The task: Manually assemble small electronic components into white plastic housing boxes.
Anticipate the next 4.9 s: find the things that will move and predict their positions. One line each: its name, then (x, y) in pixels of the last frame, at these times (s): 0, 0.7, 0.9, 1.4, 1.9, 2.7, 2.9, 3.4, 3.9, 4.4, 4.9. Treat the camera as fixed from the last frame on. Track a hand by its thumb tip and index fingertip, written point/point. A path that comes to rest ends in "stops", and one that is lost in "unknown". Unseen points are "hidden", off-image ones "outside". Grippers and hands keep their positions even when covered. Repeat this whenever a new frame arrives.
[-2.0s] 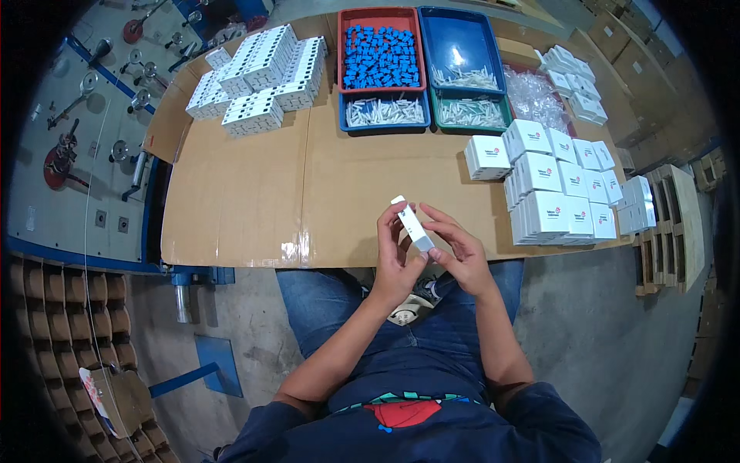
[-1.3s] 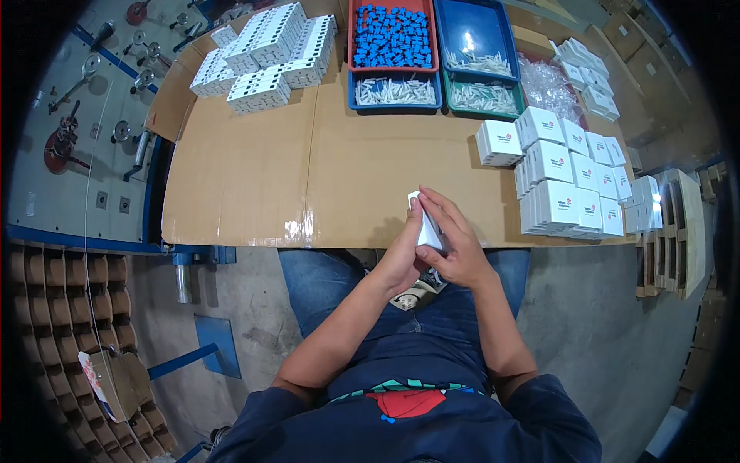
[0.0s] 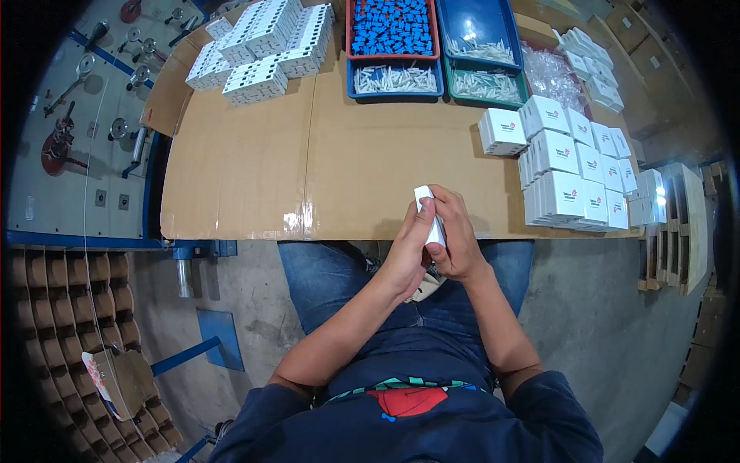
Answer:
white plastic housing base: (428, 215) (424, 217) (423, 216) (415, 220) (419, 222) (417, 218) (413, 217) (403, 217) (397, 216) (416, 220) (421, 220)
white square housing lid: (435, 215) (432, 217) (433, 217) (423, 218) (427, 225) (426, 219) (422, 219) (412, 215) (406, 216) (424, 222) (430, 222)
left hand: (422, 198)/(441, 196) (418, 200)/(439, 204) (418, 199)/(439, 202) (414, 219)/(410, 188) (409, 208)/(434, 210) (409, 209)/(433, 209) (396, 203)/(427, 206) (372, 205)/(410, 191) (389, 210)/(393, 191) (405, 213)/(419, 202) (415, 217)/(421, 198)
right hand: (423, 245)/(427, 199) (428, 244)/(426, 201) (433, 240)/(427, 198) (433, 227)/(428, 187) (410, 245)/(413, 200) (419, 240)/(415, 202) (410, 242)/(415, 193) (415, 236)/(415, 193) (404, 252)/(406, 197) (411, 254)/(416, 193) (430, 252)/(423, 197)

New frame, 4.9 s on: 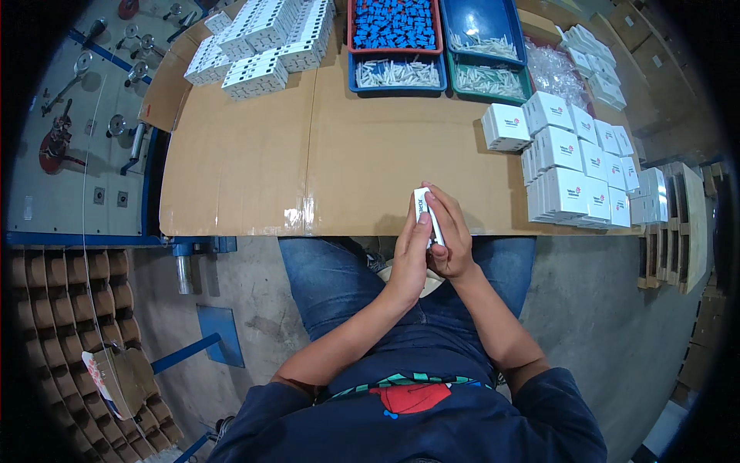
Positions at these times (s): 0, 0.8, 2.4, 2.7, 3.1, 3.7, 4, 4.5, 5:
white plastic housing base: (425, 215) (409, 223) (417, 213) (423, 213) (423, 213) (408, 221) (411, 229) (417, 231) (422, 223)
white square housing lid: (435, 218) (420, 222) (426, 217) (433, 216) (433, 216) (417, 219) (421, 227) (433, 230) (435, 220)
left hand: (419, 213)/(425, 193) (385, 191)/(426, 202) (404, 200)/(424, 196) (411, 202)/(430, 196) (415, 205)/(426, 192) (382, 191)/(417, 195) (383, 193)/(426, 200) (406, 199)/(435, 208) (412, 194)/(434, 206)
right hand: (435, 248)/(427, 192) (403, 265)/(414, 197) (409, 246)/(418, 190) (416, 244)/(422, 193) (430, 242)/(424, 193) (413, 254)/(422, 189) (408, 260)/(417, 196) (427, 268)/(426, 201) (450, 248)/(426, 196)

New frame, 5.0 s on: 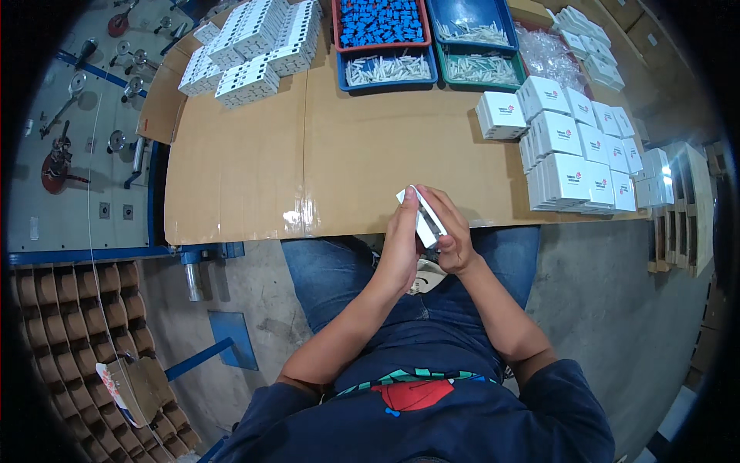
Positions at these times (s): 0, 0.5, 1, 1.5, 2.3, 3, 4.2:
white square housing lid: (430, 214) (415, 209) (420, 216) (426, 211) (422, 208) (428, 220) (414, 212)
left hand: (405, 190)/(430, 200) (410, 196)/(399, 180) (399, 195)/(420, 195) (408, 200)/(428, 199) (404, 196)/(422, 195) (404, 200)/(434, 201) (400, 207)/(392, 183)
right hand: (446, 243)/(420, 190) (421, 219)/(412, 186) (407, 239)/(408, 187) (421, 234)/(412, 188) (412, 231)/(414, 179) (418, 251)/(418, 193) (408, 243)/(409, 188)

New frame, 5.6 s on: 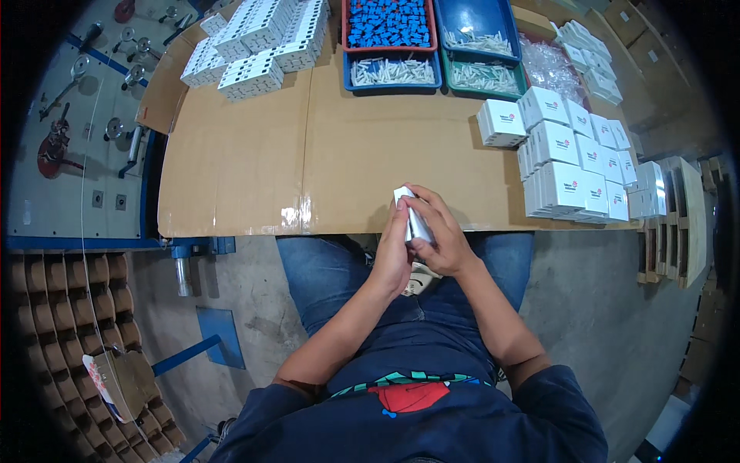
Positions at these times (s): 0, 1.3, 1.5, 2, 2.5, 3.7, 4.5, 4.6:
white plastic housing base: (409, 215) (411, 221) (397, 217) (403, 213) (405, 217) (393, 207) (373, 175) (374, 174)
white square housing lid: (417, 219) (422, 214) (411, 212) (413, 212) (416, 217) (431, 201) (440, 176) (441, 176)
left hand: (397, 204)/(414, 197) (408, 211)/(409, 193) (400, 209)/(392, 187) (413, 221)/(393, 186) (415, 227)/(397, 193) (389, 211)/(386, 178) (389, 197)/(346, 157) (388, 197)/(348, 156)
right hand: (409, 243)/(407, 198) (432, 224)/(420, 198) (417, 227)/(412, 197) (416, 235)/(411, 191) (421, 230)/(415, 198) (449, 196)/(447, 177) (430, 196)/(447, 172) (429, 196)/(446, 173)

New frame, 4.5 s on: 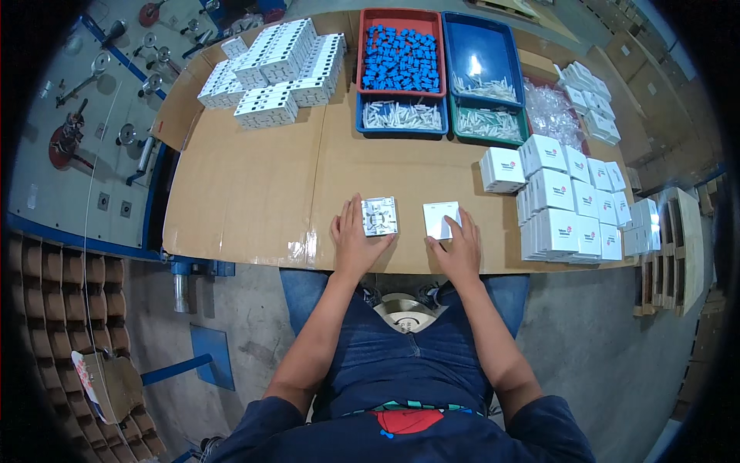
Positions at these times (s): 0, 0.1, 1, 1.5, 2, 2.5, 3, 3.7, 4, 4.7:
small clear plastic bag: hidden hidden hidden hidden hidden hidden (568, 117) (466, 220) (441, 232) (419, 241)
left hand: (392, 238)/(354, 196) (391, 237)/(356, 196) (388, 238)/(346, 202) (378, 244)/(337, 206) (376, 246)/(338, 207) (374, 249)/(337, 208) (378, 245)/(334, 205) (438, 221)/(448, 224) (422, 231)/(428, 235) (400, 228)/(400, 231)
right hand: (431, 239)/(449, 216) (430, 239)/(448, 217) (433, 233)/(453, 215) (538, 173)/(534, 163) (568, 142)/(564, 140) (560, 143)/(559, 139) (566, 119)/(570, 122) (485, 222)/(482, 217) (461, 225)/(455, 220) (431, 248)/(429, 249)

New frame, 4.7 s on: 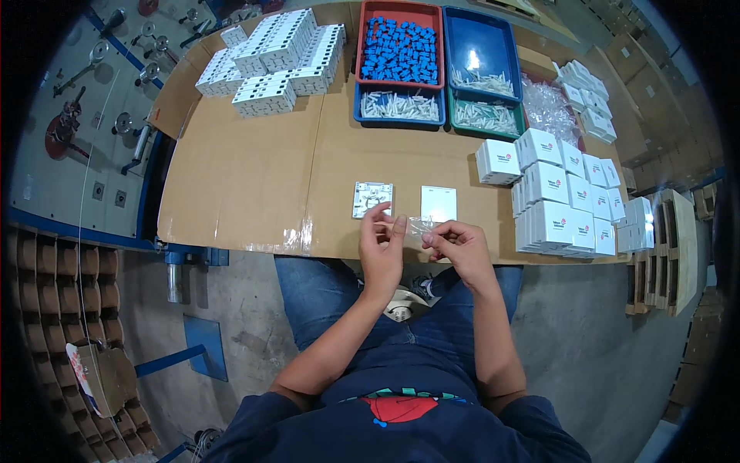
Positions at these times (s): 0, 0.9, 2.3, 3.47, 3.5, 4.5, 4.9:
small clear plastic bag: (416, 229) (418, 237) (425, 243) (412, 251) (412, 250) (407, 240) (416, 237)
left hand: (397, 216)/(397, 219) (414, 239)/(411, 239) (423, 240)/(432, 234) (418, 244)/(426, 241) (419, 247)/(425, 241) (415, 242)/(413, 229) (423, 242)/(419, 227)
right hand: (427, 236)/(425, 237) (428, 236)/(423, 231) (436, 250)/(431, 242) (438, 246)/(427, 239) (437, 248)/(426, 240) (460, 187)/(455, 181) (479, 121)/(479, 120)

